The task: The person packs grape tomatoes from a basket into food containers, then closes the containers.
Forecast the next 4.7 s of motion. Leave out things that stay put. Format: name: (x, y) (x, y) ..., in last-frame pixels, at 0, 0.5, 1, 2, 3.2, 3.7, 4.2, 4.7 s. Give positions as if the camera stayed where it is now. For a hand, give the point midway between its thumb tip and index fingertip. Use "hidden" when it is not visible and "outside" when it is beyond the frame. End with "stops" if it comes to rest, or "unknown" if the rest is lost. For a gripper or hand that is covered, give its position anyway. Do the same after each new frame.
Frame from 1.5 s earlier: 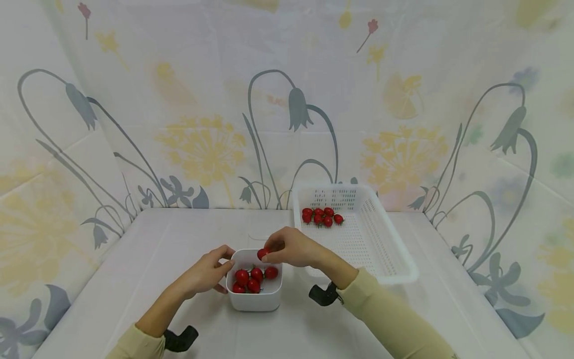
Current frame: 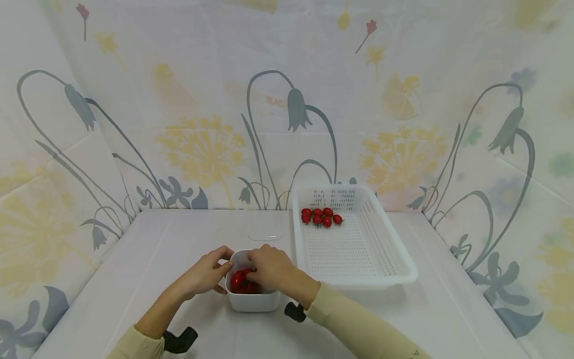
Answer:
red grape tomato: (337, 219) (337, 219) (337, 219) (337, 219) (337, 219) (337, 219) (335, 220) (331, 232)
right hand: (250, 271) (263, 261) (277, 256) (306, 242) (344, 210) (344, 214) (339, 221) (333, 232)

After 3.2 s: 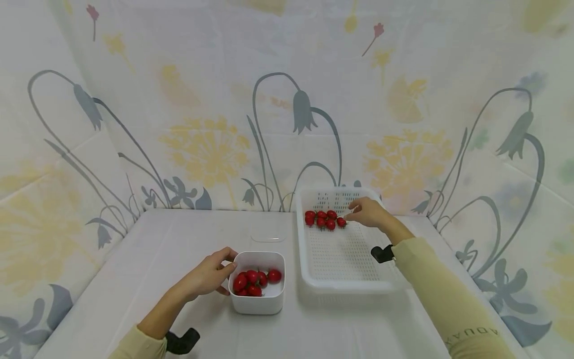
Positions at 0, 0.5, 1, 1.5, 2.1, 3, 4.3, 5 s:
red grape tomato: (341, 222) (341, 222) (340, 223) (336, 235) (322, 239) (311, 242) (272, 257) (257, 272)
right hand: (348, 213) (348, 217) (343, 224) (336, 235) (324, 240) (315, 243) (274, 258) (258, 275)

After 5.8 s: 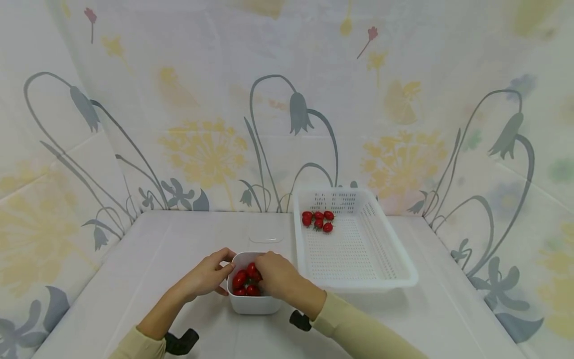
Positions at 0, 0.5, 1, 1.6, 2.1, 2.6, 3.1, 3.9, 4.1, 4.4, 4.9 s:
red grape tomato: (327, 227) (327, 227) (327, 227) (327, 227) (327, 227) (327, 227) (327, 230) (322, 235) (320, 235) (316, 235) (311, 235)
right hand: (256, 276) (270, 265) (291, 254) (325, 231) (333, 219) (333, 224) (329, 227) (324, 235) (321, 234) (317, 233) (314, 234)

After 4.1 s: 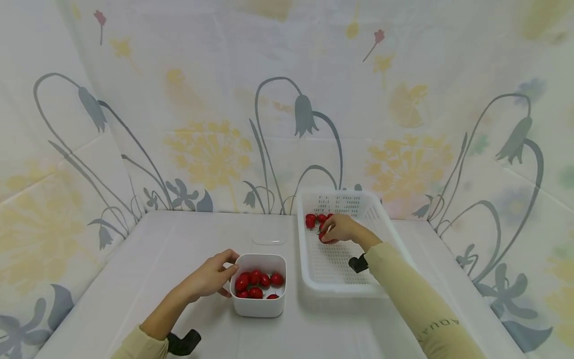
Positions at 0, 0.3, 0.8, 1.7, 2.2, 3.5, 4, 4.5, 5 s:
red grape tomato: (324, 237) (320, 237) (315, 237) (311, 240) (302, 243) (264, 273) (253, 284) (251, 288) (256, 292)
right hand: (324, 237) (321, 236) (317, 236) (313, 238) (305, 241) (264, 272) (252, 282) (252, 288) (269, 273)

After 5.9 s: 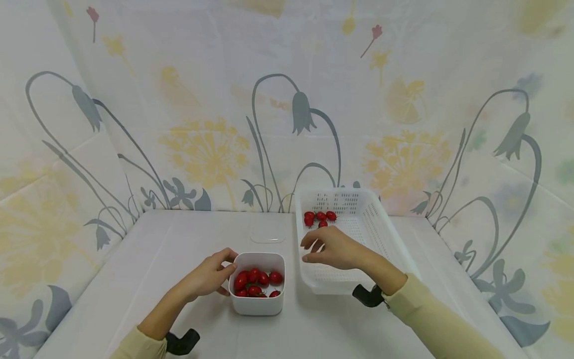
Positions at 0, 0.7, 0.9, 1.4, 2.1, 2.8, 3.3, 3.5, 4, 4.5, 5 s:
red grape tomato: (322, 224) (322, 224) (322, 224) (322, 224) (322, 224) (322, 230) (317, 235) (314, 236) (310, 237) (309, 237) (306, 237)
right hand: (305, 254) (329, 233) (333, 229) (335, 222) (329, 225) (324, 230) (319, 236) (316, 237) (312, 236) stops

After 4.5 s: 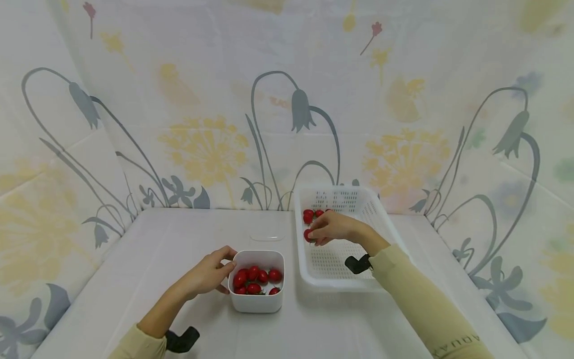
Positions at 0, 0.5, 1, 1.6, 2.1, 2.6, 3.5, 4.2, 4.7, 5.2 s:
red grape tomato: (309, 235) (305, 235) (287, 245) (265, 262) (255, 273) (248, 280) (244, 290) stops
right hand: (311, 236) (307, 235) (289, 245) (267, 263) (255, 275) (251, 281) (266, 271) (293, 256) (312, 242) (323, 221)

